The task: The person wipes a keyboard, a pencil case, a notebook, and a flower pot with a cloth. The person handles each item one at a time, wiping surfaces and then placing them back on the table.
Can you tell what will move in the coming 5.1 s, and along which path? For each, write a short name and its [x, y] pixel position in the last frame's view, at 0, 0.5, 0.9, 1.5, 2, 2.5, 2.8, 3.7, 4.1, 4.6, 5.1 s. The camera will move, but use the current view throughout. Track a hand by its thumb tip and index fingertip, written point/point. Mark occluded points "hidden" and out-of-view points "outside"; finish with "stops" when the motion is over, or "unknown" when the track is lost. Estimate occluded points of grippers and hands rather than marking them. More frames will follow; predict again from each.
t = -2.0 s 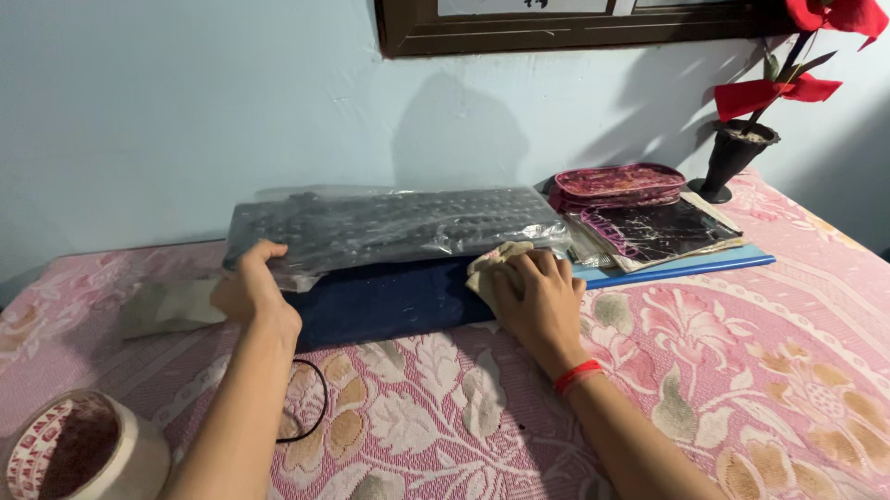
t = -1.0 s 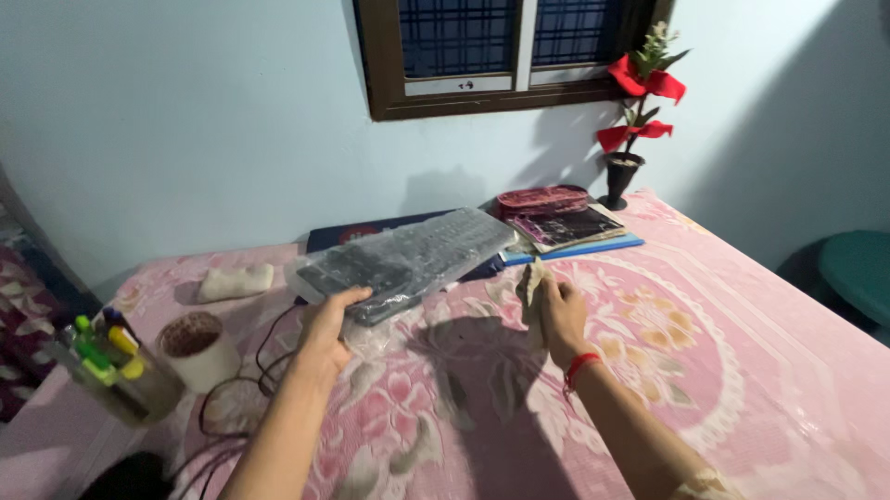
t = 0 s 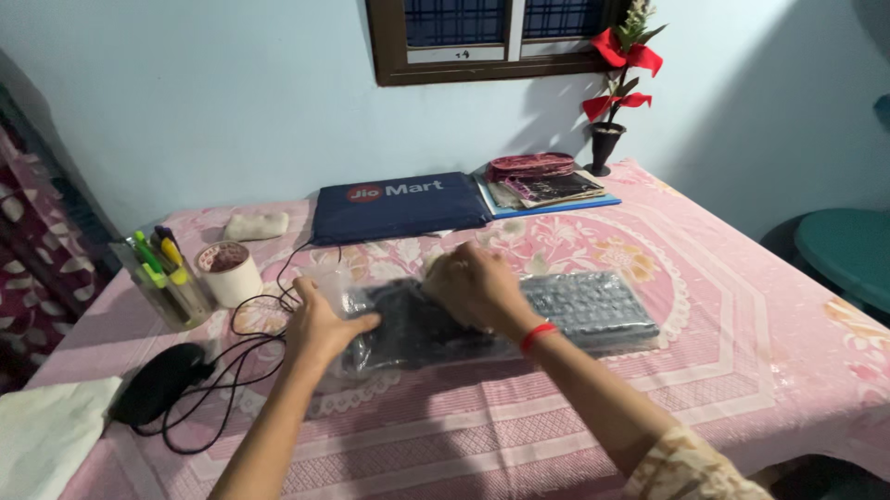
black keyboard in plastic wrap: [498, 324] [500, 339] [501, 361] [526, 385] stops
beige wiping cloth: [448, 282] [515, 287] [533, 307] [504, 275] [516, 281] [487, 281] stops
pink sequined pencil case: [531, 165] [531, 165] [531, 165] [531, 165] [531, 165] [531, 165] [538, 163] [537, 174] [547, 185] [552, 188] [514, 165]
blue folder with stacked papers: [548, 200] [548, 200] [548, 200] [548, 200] [548, 200] [554, 195] [555, 192] [554, 205] [566, 226] stops
worn black notebook: [551, 187] [551, 187] [551, 187] [551, 187] [551, 187] [551, 187] [560, 183] [563, 198] [576, 221] stops
left hand: [378, 319]/[312, 281] [427, 320]/[404, 294] [428, 319]/[401, 307] [457, 249]/[439, 233] [449, 253]/[435, 230] [449, 252]/[435, 228] [449, 253]/[435, 229] [449, 250]/[435, 236] [447, 252]/[434, 237] [448, 252]/[434, 237] [437, 216]/[431, 219]
right hand: [453, 266]/[451, 261] [493, 291]/[500, 285] [510, 284]/[523, 287] [494, 267]/[508, 261] [502, 260]/[506, 263] [546, 203]/[546, 208] [540, 197]/[544, 203] [545, 220]/[545, 222] [555, 245]/[554, 271] [506, 207]/[517, 186] [499, 190]/[504, 184]

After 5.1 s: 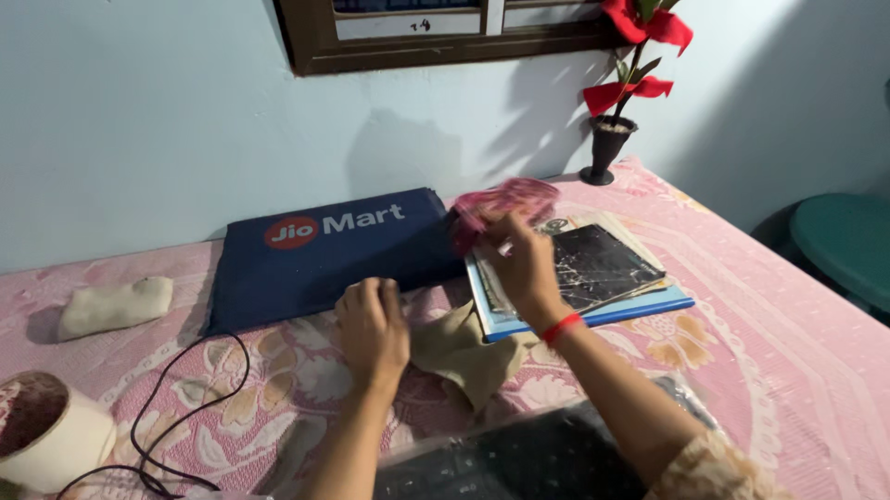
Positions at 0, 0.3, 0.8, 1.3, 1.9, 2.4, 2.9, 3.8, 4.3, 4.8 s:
beige wiping cloth: [466, 356] [466, 356] [466, 391] [503, 325] [429, 344] [472, 294] [460, 304] [479, 306] [486, 292] [542, 286]
pink sequined pencil case: [503, 208] [438, 286] [428, 319] [427, 358] [434, 341] [458, 379] [467, 373] [462, 385] [452, 373] [458, 377]
left hand: [393, 285]/[385, 286] [384, 291]/[399, 292] [400, 346]/[403, 337] [415, 386]/[410, 368] [396, 377]/[393, 370] [434, 371]/[442, 340] [433, 371]/[440, 345] [428, 376]/[442, 353] [407, 369]/[419, 346] [417, 374]/[428, 344]
right hand: [483, 244]/[490, 235] [434, 350]/[444, 343] [456, 421]/[462, 368] [538, 336]/[548, 312] [435, 399]/[439, 353] [470, 349]/[466, 298] [457, 371]/[444, 325] [483, 345]/[489, 292] [488, 331]/[496, 283] [542, 302]/[534, 280]

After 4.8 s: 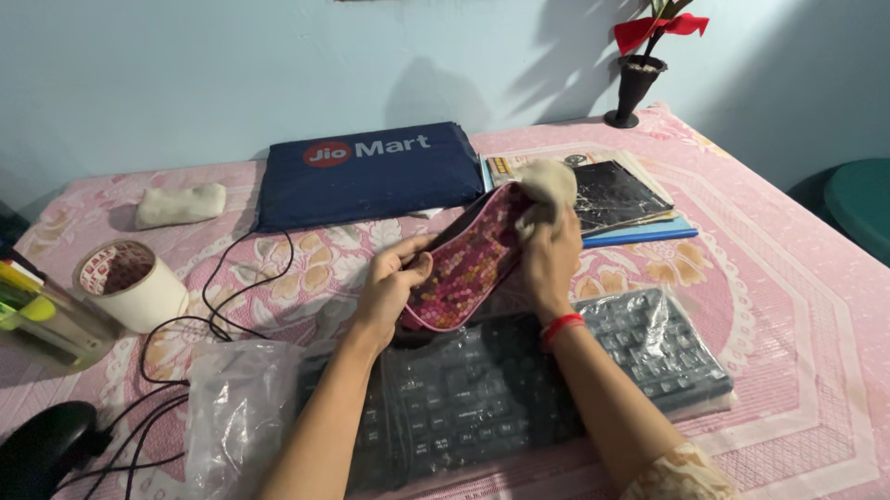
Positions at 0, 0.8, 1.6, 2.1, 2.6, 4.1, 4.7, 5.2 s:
beige wiping cloth: [547, 194] [387, 253] [546, 247] stops
pink sequined pencil case: [466, 260] [420, 222] [408, 224] [378, 234] [419, 235] [430, 255] [419, 251] [417, 247]
bunch of pale pens: hidden hidden hidden hidden hidden [427, 278] [433, 242] [435, 234]
left hand: [432, 258]/[443, 237] [399, 250]/[412, 237] [364, 227]/[401, 217] [361, 225]/[394, 227] [434, 244]/[424, 222] [404, 257]/[415, 227] [413, 255]/[429, 252] [410, 264]/[420, 254]
right hand: [545, 210]/[541, 192] [416, 320]/[396, 284] [479, 229]/[484, 209] [428, 282]/[432, 250] [489, 246]/[484, 241] [444, 262]/[456, 241] [445, 279]/[454, 262] [465, 291]/[465, 268]

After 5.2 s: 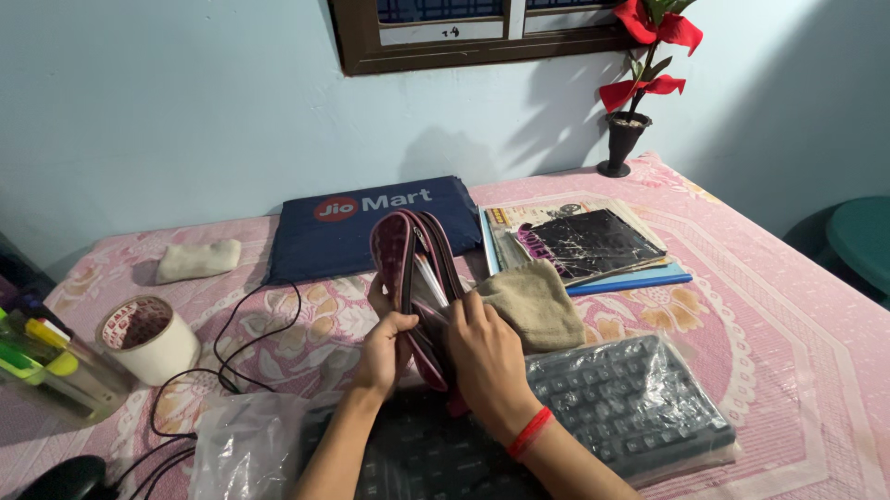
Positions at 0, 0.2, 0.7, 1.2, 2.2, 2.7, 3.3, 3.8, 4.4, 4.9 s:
pink sequined pencil case: [416, 299] [408, 295] [410, 295] [411, 295] [392, 289] [340, 293] [384, 289] [408, 301] [388, 287] [405, 296]
bunch of pale pens: [432, 287] [422, 282] [430, 289] [437, 280] [456, 305] [451, 300] [451, 299] [462, 304] [392, 307] hidden
left hand: [410, 315]/[420, 304] [402, 322]/[398, 281] [408, 325]/[387, 273] [424, 306]/[378, 277] [365, 306]/[378, 274] [316, 305]/[327, 278] [363, 302]/[358, 276] [375, 319]/[394, 269] [368, 308]/[363, 268] [387, 306]/[381, 275]
right hand: [463, 343]/[461, 320] [451, 343]/[452, 314] [449, 331]/[457, 311] [450, 312]/[463, 308] [468, 318]/[469, 284] [460, 341]/[465, 305] [477, 330]/[469, 303] [486, 298]/[484, 285] [429, 345]/[415, 327] [418, 349]/[403, 310]

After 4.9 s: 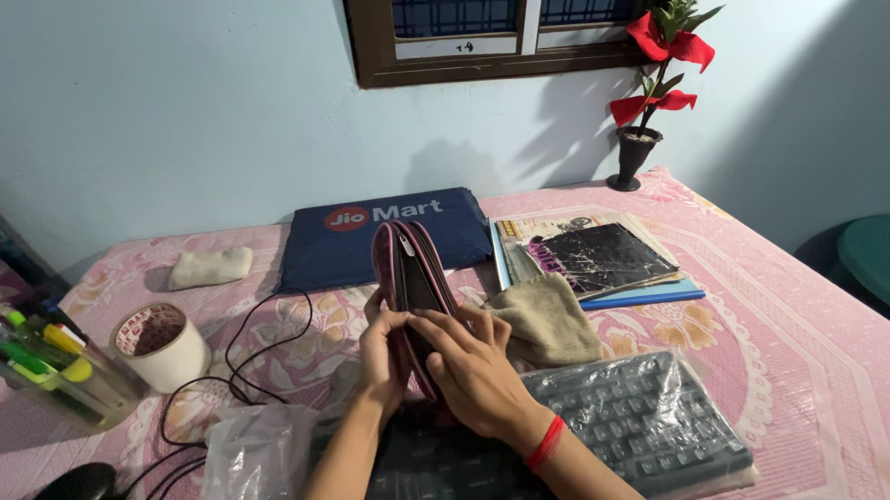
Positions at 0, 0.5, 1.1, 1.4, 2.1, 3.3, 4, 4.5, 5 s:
pink sequined pencil case: [417, 306] [389, 308] [406, 306] [402, 304] [415, 307] [451, 373] [442, 366] [448, 364] [411, 331]
bunch of pale pens: hidden hidden [478, 276] [435, 303] hidden hidden hidden hidden hidden
left hand: [399, 315]/[393, 284] [367, 305]/[393, 294] [383, 312]/[394, 291] [393, 311]/[375, 285] [410, 306]/[395, 281] [471, 347]/[472, 317] [461, 339]/[459, 305] [460, 331]/[448, 302] [409, 299]/[400, 293]
right hand: [431, 359]/[417, 320] [439, 349]/[427, 306] [496, 306]/[502, 302] [462, 325]/[461, 320] [436, 361]/[427, 320] [499, 285]/[493, 271] [492, 292]/[491, 279] [519, 304]/[511, 295] [478, 332]/[466, 325]

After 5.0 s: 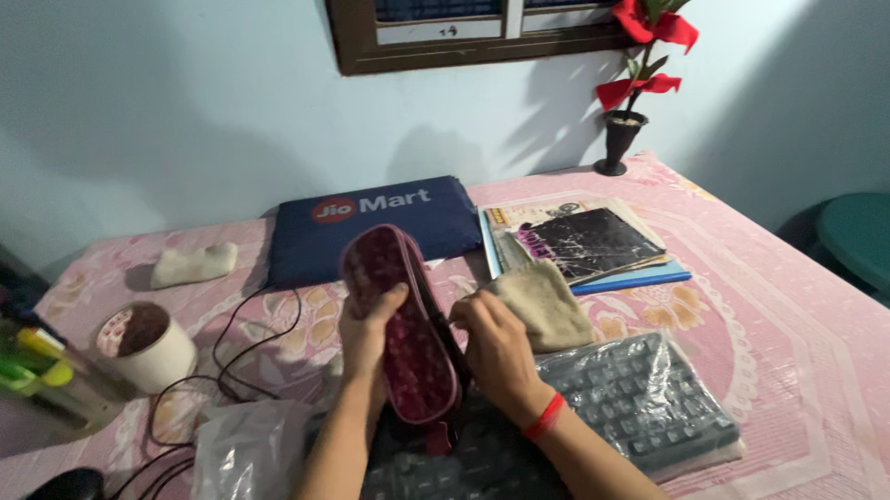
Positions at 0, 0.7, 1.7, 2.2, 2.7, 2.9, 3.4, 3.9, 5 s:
beige wiping cloth: [542, 304] [542, 304] [542, 304] [537, 289] [532, 283] [640, 238] [663, 265] [664, 257] [668, 252]
pink sequined pencil case: [402, 324] [350, 311] [451, 261] [365, 270] [332, 296] stops
worn black notebook: [590, 243] [590, 243] [590, 243] [590, 243] [590, 243] [590, 243] [590, 243] [578, 242] [501, 216]
left hand: [399, 292]/[390, 285] [330, 280]/[336, 279] [456, 289]/[447, 280] [387, 286]/[353, 282] [420, 305]/[412, 277] [446, 312]/[437, 292] [572, 302]/[562, 262] [561, 281]/[554, 258] [437, 247]/[438, 251]
right hand: [470, 323]/[457, 316] [455, 341]/[443, 331] [500, 275]/[495, 270] [481, 303]/[489, 280] [540, 297]/[548, 282] [638, 259]/[644, 252] [656, 258]/[645, 258] [662, 256]/[653, 254] [672, 266]/[660, 248]

